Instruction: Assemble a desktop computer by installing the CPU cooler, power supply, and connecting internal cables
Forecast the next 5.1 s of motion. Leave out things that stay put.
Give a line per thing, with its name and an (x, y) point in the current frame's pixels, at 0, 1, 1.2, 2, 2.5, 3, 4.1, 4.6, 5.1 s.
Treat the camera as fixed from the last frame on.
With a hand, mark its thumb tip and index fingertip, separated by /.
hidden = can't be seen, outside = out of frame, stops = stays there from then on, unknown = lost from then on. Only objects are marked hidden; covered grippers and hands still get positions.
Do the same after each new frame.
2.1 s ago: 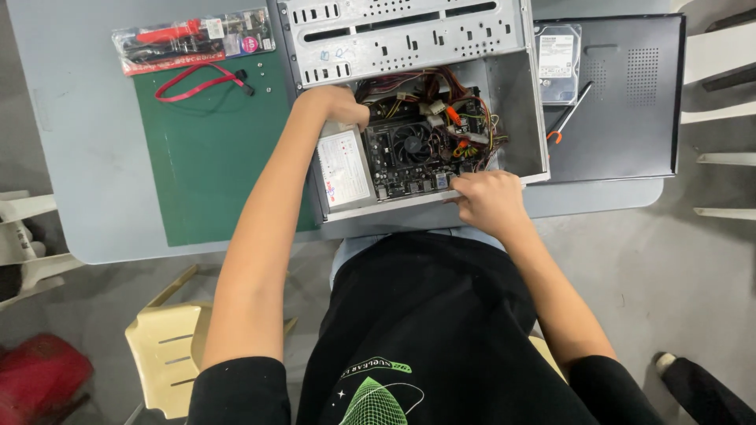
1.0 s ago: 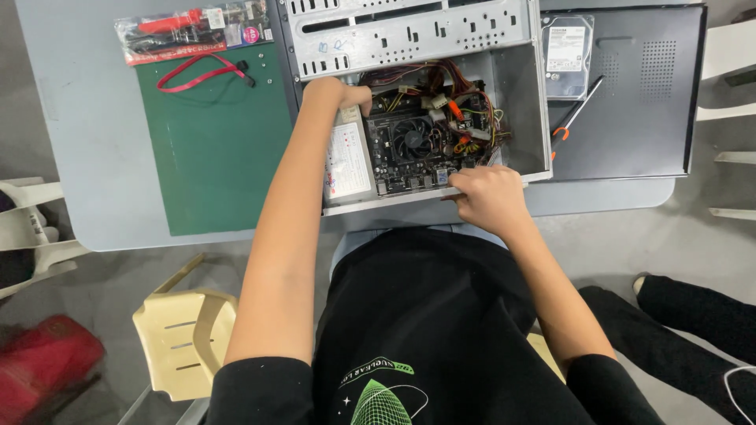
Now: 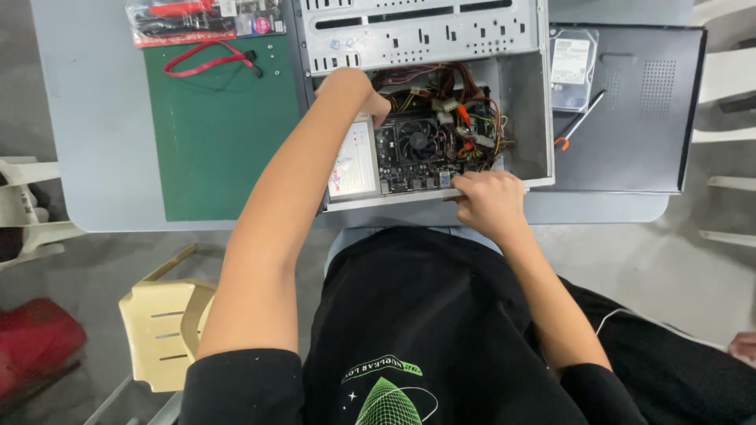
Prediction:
silver power supply unit: (358, 156) (352, 156) (352, 153) (350, 165) (352, 164) (342, 149) stops
orange and black screwdriver: (565, 141) (565, 141) (565, 141) (565, 141) (565, 141) (565, 141) (525, 194) (387, 211) (397, 226)
small silver screw: hidden hidden hidden hidden hidden hidden (271, 69) (303, 123) (303, 136)
left hand: (378, 123)/(357, 110) (372, 121)/(364, 123) (377, 111)/(363, 104) (369, 119)/(355, 119) (372, 104)/(355, 115) (271, 85)/(268, 68) (265, 71)/(274, 69) (296, 119)/(306, 128) (301, 130)/(311, 136)
right hand: (471, 200)/(468, 196) (462, 193)/(458, 195) (459, 191)/(458, 194) (463, 190)/(459, 193) (463, 196)/(458, 191) (579, 127)/(583, 142) (505, 197)/(514, 178) (371, 222)/(376, 193) (383, 240)/(386, 210)

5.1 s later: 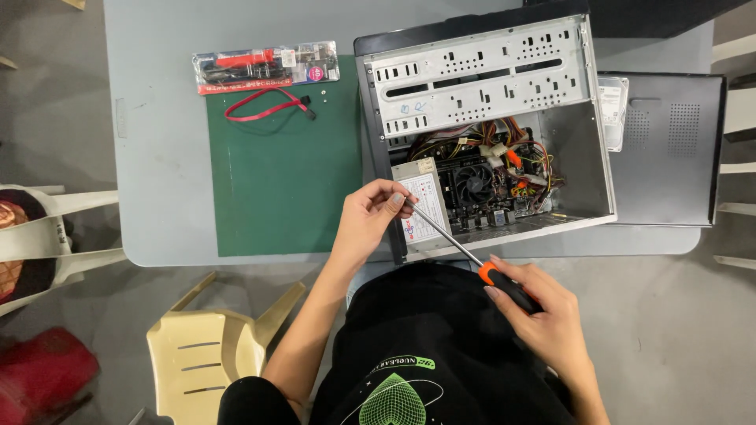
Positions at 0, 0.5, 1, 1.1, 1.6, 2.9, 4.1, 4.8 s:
silver power supply unit: (423, 203) (423, 203) (423, 203) (423, 203) (425, 202) (412, 189) (422, 185) (430, 195)
orange and black screwdriver: (489, 273) (488, 295) (500, 268) (496, 266) (505, 272) (508, 256) (467, 361) (472, 362)
small silver screw: (404, 198) (433, 212) (462, 180) (459, 181) (473, 187) (476, 164) (419, 270) (429, 268)
left hand: (402, 194)/(408, 197) (437, 220)/(439, 209) (458, 164)/(433, 166) (466, 159)/(438, 160) (432, 156)/(422, 162) (422, 157)/(413, 156) (423, 145)/(420, 143) (426, 149)/(416, 144)
right hand: (491, 290)/(491, 262) (477, 303)/(480, 288) (477, 265)/(495, 260) (474, 263)/(492, 258) (482, 266)/(497, 261) (486, 254)/(501, 246) (458, 365)/(453, 345) (458, 366)/(459, 356)

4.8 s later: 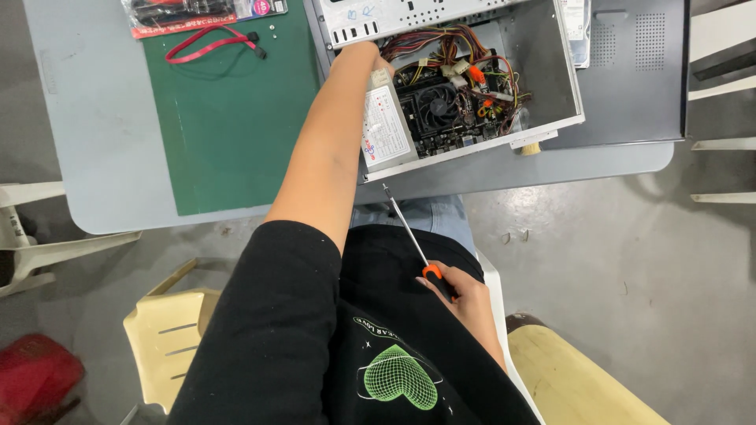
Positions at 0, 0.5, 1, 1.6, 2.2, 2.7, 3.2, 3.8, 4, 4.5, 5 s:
silver power supply unit: (385, 122) (386, 122) (387, 120) (385, 119) (387, 119) (386, 121) (376, 136) (382, 121) (388, 119) (403, 100) (407, 95)
orange and black screwdriver: (432, 272) (416, 274) (421, 269) (427, 268) (435, 258) (473, 254) (518, 231) outside outside outside outside
small silver screw: (384, 185) (368, 186) (373, 183) (372, 183) (393, 179) (414, 174) (441, 160) (633, 55) outside outside outside
left hand: (381, 80)/(369, 75) (382, 80)/(369, 79) (381, 80)/(370, 74) (382, 80)/(371, 77) (384, 78)/(371, 77) (388, 87)/(373, 90) (387, 94)/(375, 97) (402, 88)/(376, 88) (400, 91)/(374, 75) (399, 88)/(379, 71) (396, 90)/(379, 78)
right hand: (421, 281)/(423, 274) (406, 282)/(409, 275) (405, 278)/(408, 267) (402, 280)/(410, 268) (416, 270)/(420, 264) (439, 273)/(438, 263) (458, 253)/(459, 241) (550, 157)/(561, 172) (581, 100)/(602, 108) (568, 106)/(585, 107) (591, 77)/(597, 88)

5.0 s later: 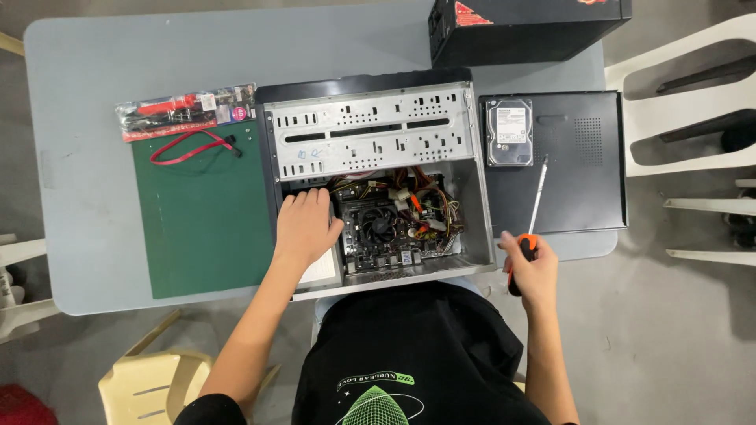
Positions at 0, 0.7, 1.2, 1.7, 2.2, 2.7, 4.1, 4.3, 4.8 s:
silver power supply unit: (319, 254) (312, 239) stops
orange and black screwdriver: (527, 242) (504, 201) (499, 205) stops
bundle of multicolored power cables: (406, 196) (404, 195) (408, 199) (405, 209) (398, 208) (392, 203) (411, 196) stops
yellow and black CPU power cable: hidden hidden hidden hidden hidden hidden (403, 219) (406, 211) (361, 246)
left hand: (335, 219)/(324, 204) (372, 198)/(378, 192) (399, 202)/(391, 202) (415, 189)/(393, 181) (386, 195)/(377, 197) (360, 187)/(355, 193) (382, 222)/(390, 219) (398, 224)/(406, 218) (363, 250)/(360, 252)
right hand: (501, 236)/(508, 245) (493, 211)/(503, 202) (491, 216)/(504, 202) (490, 218)/(503, 204) (507, 198)/(522, 186) (445, 214)/(460, 183) (437, 213)/(441, 189) (437, 210)/(440, 188) (434, 216)/(442, 192)

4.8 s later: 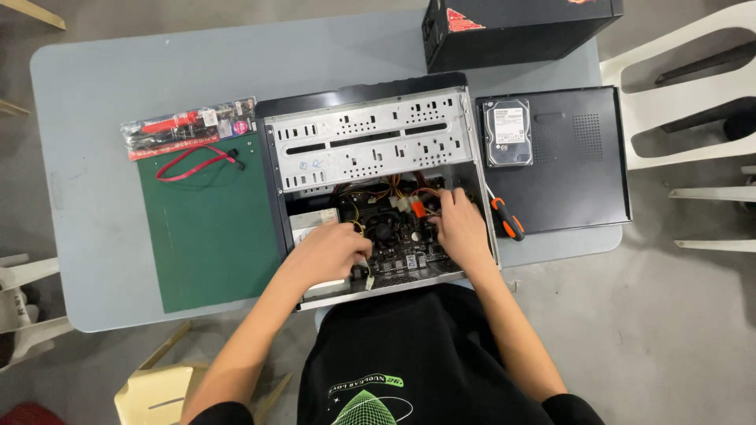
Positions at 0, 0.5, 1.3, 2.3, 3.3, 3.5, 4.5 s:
yellow and black CPU power cable: (363, 254) (370, 228) (362, 220) (357, 228) (356, 231) stops
left hand: (365, 258)/(362, 259) (387, 240)/(381, 231) (380, 229)/(374, 223) (341, 233)/(344, 213) (542, 216)/(615, 249) (604, 232)/(641, 280) (293, 213)/(295, 184)
right hand: (434, 220)/(440, 196) (409, 240)/(400, 228) (610, 274)/(609, 295) (366, 259)/(367, 250) (373, 269)/(380, 261) (371, 272)/(380, 264) (363, 264)/(372, 263)

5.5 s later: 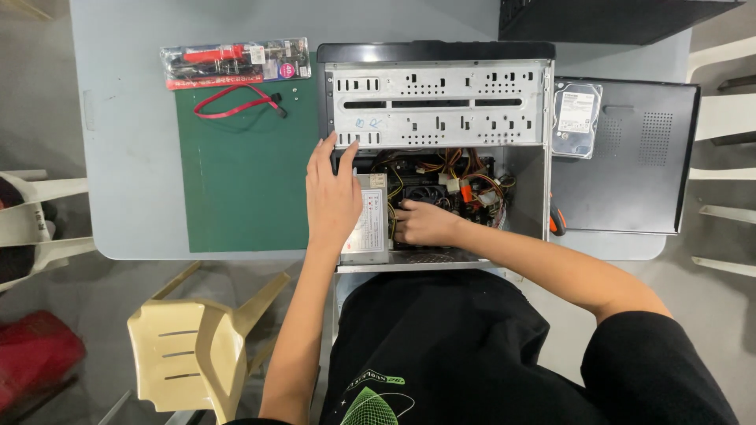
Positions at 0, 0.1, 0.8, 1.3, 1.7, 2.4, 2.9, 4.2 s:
bundle of multicolored power cables: (459, 185) (459, 185) (459, 185) (463, 186) (462, 184) (450, 209) (451, 213) (436, 218)
left hand: (347, 174)/(354, 145) (348, 175)/(354, 145) (349, 174)/(355, 146) (390, 184)/(402, 176) (458, 179)/(440, 169) (440, 243)/(437, 215) (453, 204)/(439, 182) (416, 178)/(415, 165)
right hand: (398, 233)/(405, 236) (397, 233)/(404, 236) (400, 233)/(409, 234) (469, 182)/(476, 178) (477, 168)/(488, 170) (471, 170)/(475, 164) (465, 175)/(462, 166) (448, 164)/(447, 157)

